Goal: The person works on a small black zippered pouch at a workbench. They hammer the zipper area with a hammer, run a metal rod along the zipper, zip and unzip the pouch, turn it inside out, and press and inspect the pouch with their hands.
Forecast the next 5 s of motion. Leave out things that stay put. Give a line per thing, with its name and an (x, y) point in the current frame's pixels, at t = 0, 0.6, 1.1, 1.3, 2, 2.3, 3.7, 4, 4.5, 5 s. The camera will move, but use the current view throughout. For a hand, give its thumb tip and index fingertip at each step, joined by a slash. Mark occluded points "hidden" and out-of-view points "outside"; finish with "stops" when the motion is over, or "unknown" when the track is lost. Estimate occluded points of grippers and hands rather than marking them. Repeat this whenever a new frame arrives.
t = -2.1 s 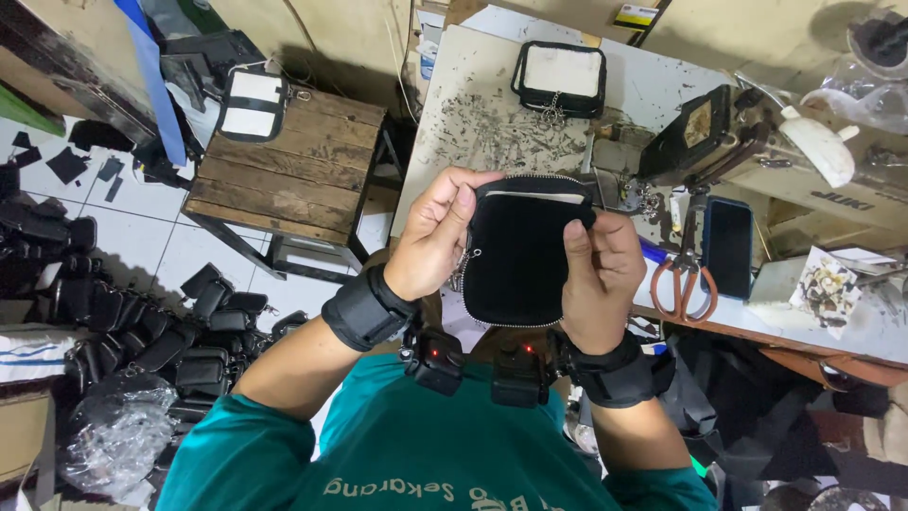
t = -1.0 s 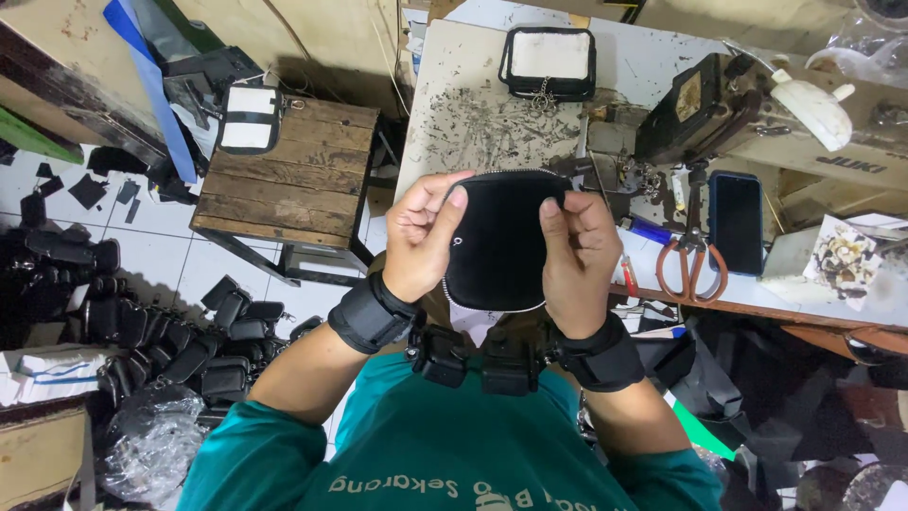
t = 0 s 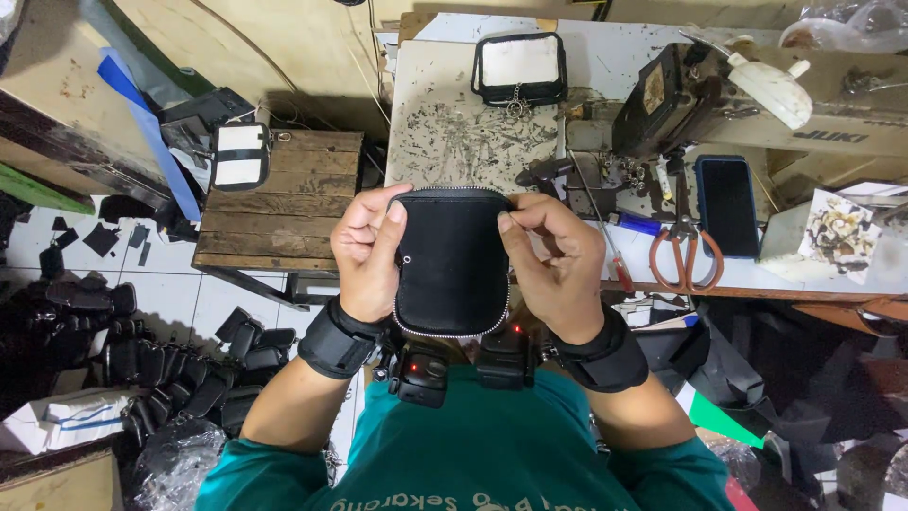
black zippered pouch: (453, 261) (458, 264) (461, 279) (464, 274) (456, 263) (446, 243) (435, 213) stops
blue lighter: (636, 223) (636, 223) (636, 223) (636, 223) (636, 223) hidden (493, 232) (479, 231) (486, 233) (470, 228)
left hand: (396, 204)/(401, 185) (404, 207)/(412, 192) (469, 220)/(464, 198) (459, 218)/(453, 192) (437, 250)/(441, 239) (431, 233)/(437, 211) (408, 209)/(423, 192) (408, 207)/(421, 189) (415, 215)/(428, 199) (415, 219)/(430, 202)
right hand: (502, 219)/(505, 226) (506, 209)/(514, 190) (490, 219)/(492, 220) (492, 231)/(500, 234) (487, 247)/(500, 247) (594, 221)/(595, 203) (498, 198)/(474, 246) (490, 213)/(470, 211) (483, 204)/(473, 247) (474, 196)/(455, 244)

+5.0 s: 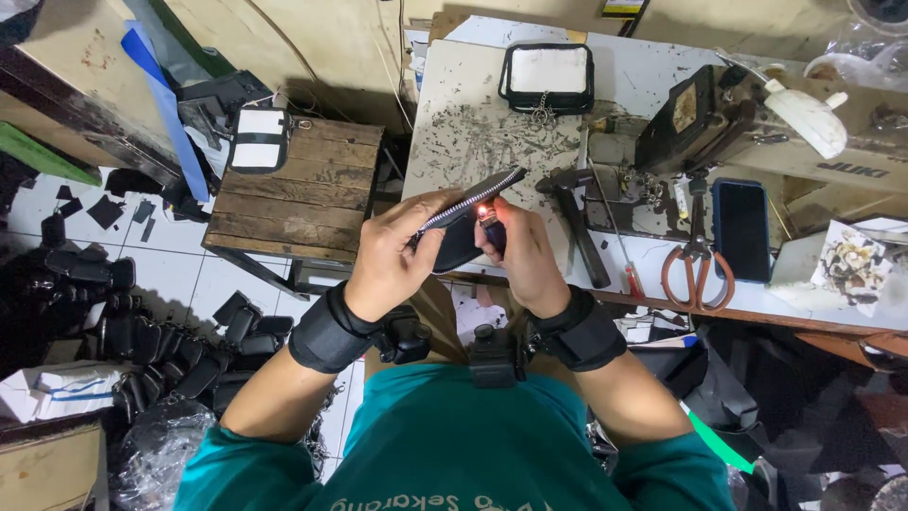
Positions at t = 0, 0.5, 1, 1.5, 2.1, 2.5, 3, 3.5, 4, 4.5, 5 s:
black zippered pouch: (463, 219) (461, 219) (468, 237) (472, 239) (486, 232) (502, 259) (489, 275) (465, 243) (478, 231) stops
blue lighter: (492, 231) (479, 239) (561, 216) (616, 200) (628, 228) (634, 244) stops
left hand: (442, 217)/(458, 202) (445, 219)/(460, 203) (451, 228)/(455, 226) (459, 215)/(470, 206) (469, 204)/(478, 196) (487, 209)/(496, 207) (476, 232)/(482, 221) (465, 174)/(452, 183) (452, 209)/(442, 168) (467, 225)/(476, 205) (463, 220)/(463, 194)
right hand: (499, 200)/(475, 245) (483, 206)/(462, 254) (487, 218)/(514, 181) (606, 196)/(620, 195) (615, 217)/(631, 210) (551, 232)/(557, 240) (529, 236)/(532, 234) (506, 233)/(528, 242) (486, 256)/(495, 241) (492, 268)/(483, 212) (536, 233)/(545, 204)

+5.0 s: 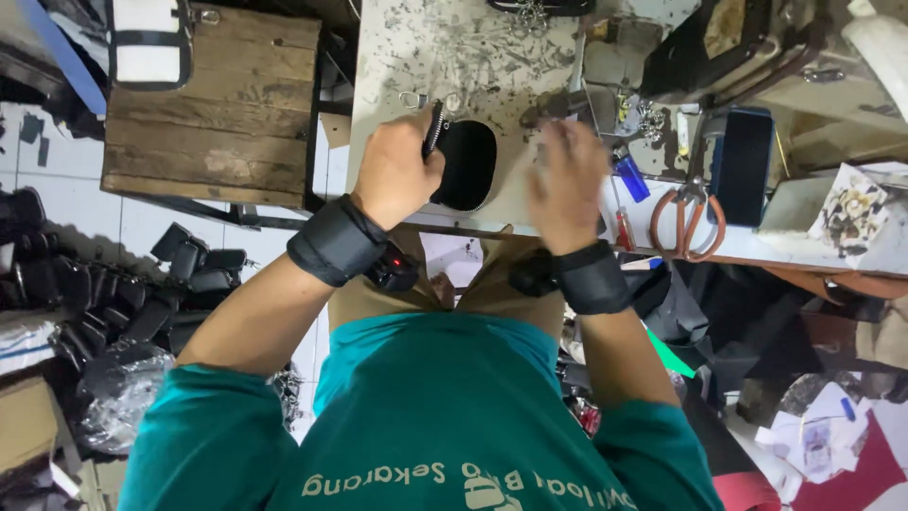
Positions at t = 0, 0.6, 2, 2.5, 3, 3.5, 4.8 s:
dark metal hammer: (553, 116) (476, 133) (505, 146) (489, 176) (484, 200) (489, 202) (461, 172)
left hand: (435, 152)/(434, 118) (431, 152)/(427, 133) (414, 153)/(423, 118) (418, 151)/(420, 107) (414, 146)/(415, 96) (413, 149)/(414, 101) (424, 160)/(417, 153)
right hand: (520, 167)/(532, 132) (495, 163)/(489, 136) (514, 176)/(515, 142) (510, 208)/(506, 172) (507, 233)/(500, 195) (507, 238)/(506, 202) (481, 200)/(473, 168)

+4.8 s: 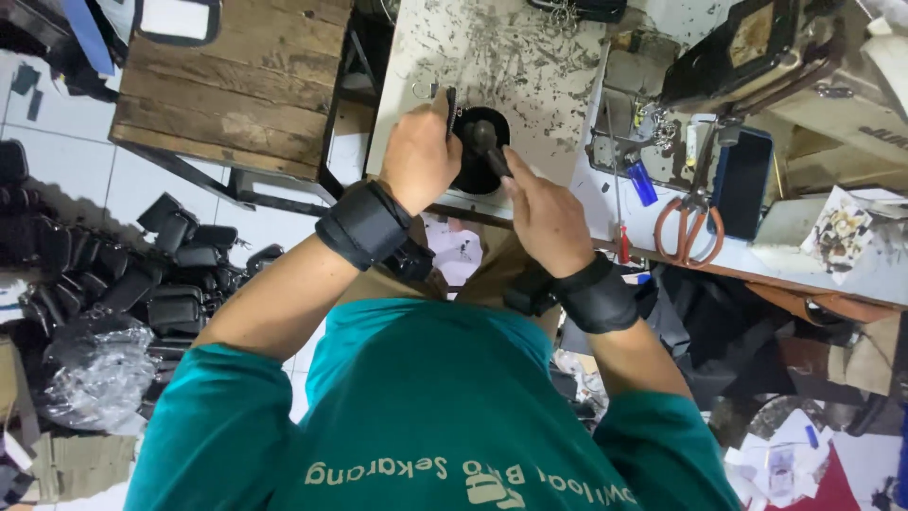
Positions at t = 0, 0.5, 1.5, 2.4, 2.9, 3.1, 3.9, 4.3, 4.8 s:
black zippered pouch: (475, 146) (480, 151) (481, 150) (476, 147) (477, 145) (479, 137) (462, 116) (527, 173) (539, 227)
dark metal hammer: (494, 153) (503, 123) (532, 123) (513, 185) (498, 185) (491, 177) (574, 130) (693, 213) (693, 213)
left hand: (454, 137)/(446, 129) (455, 144)/(450, 115) (455, 137)/(448, 99) (438, 134)/(439, 90) (444, 134)/(439, 87) (445, 132)/(443, 92) (408, 121)/(407, 88) (467, 185)/(466, 147) (538, 319)/(535, 171)
right hand: (510, 184)/(504, 150) (519, 162)/(520, 124) (542, 151)/(540, 121) (531, 222)/(527, 181) (512, 217)/(508, 177) (515, 210)/(510, 170) (567, 164)/(570, 129) (560, 183)/(556, 121) (529, 316)/(570, 144)

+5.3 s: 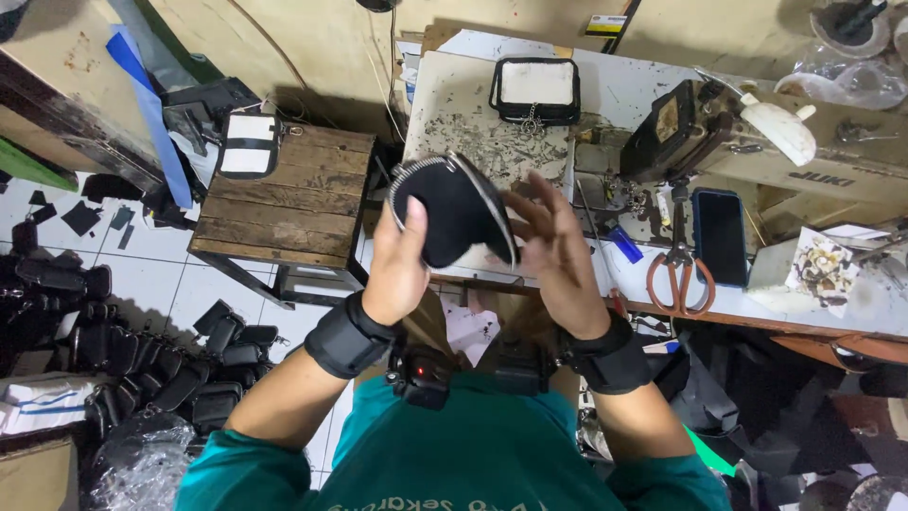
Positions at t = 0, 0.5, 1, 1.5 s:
black zippered pouch: (454, 210) (499, 246) (484, 236) (496, 239)
left hand: (414, 204)/(424, 174) (462, 248)/(441, 165) (485, 260)/(477, 187) (480, 265)/(490, 192)
right hand: (534, 241)/(526, 177) (524, 226)/(511, 207) (498, 253)/(506, 204) (515, 264)/(524, 217)

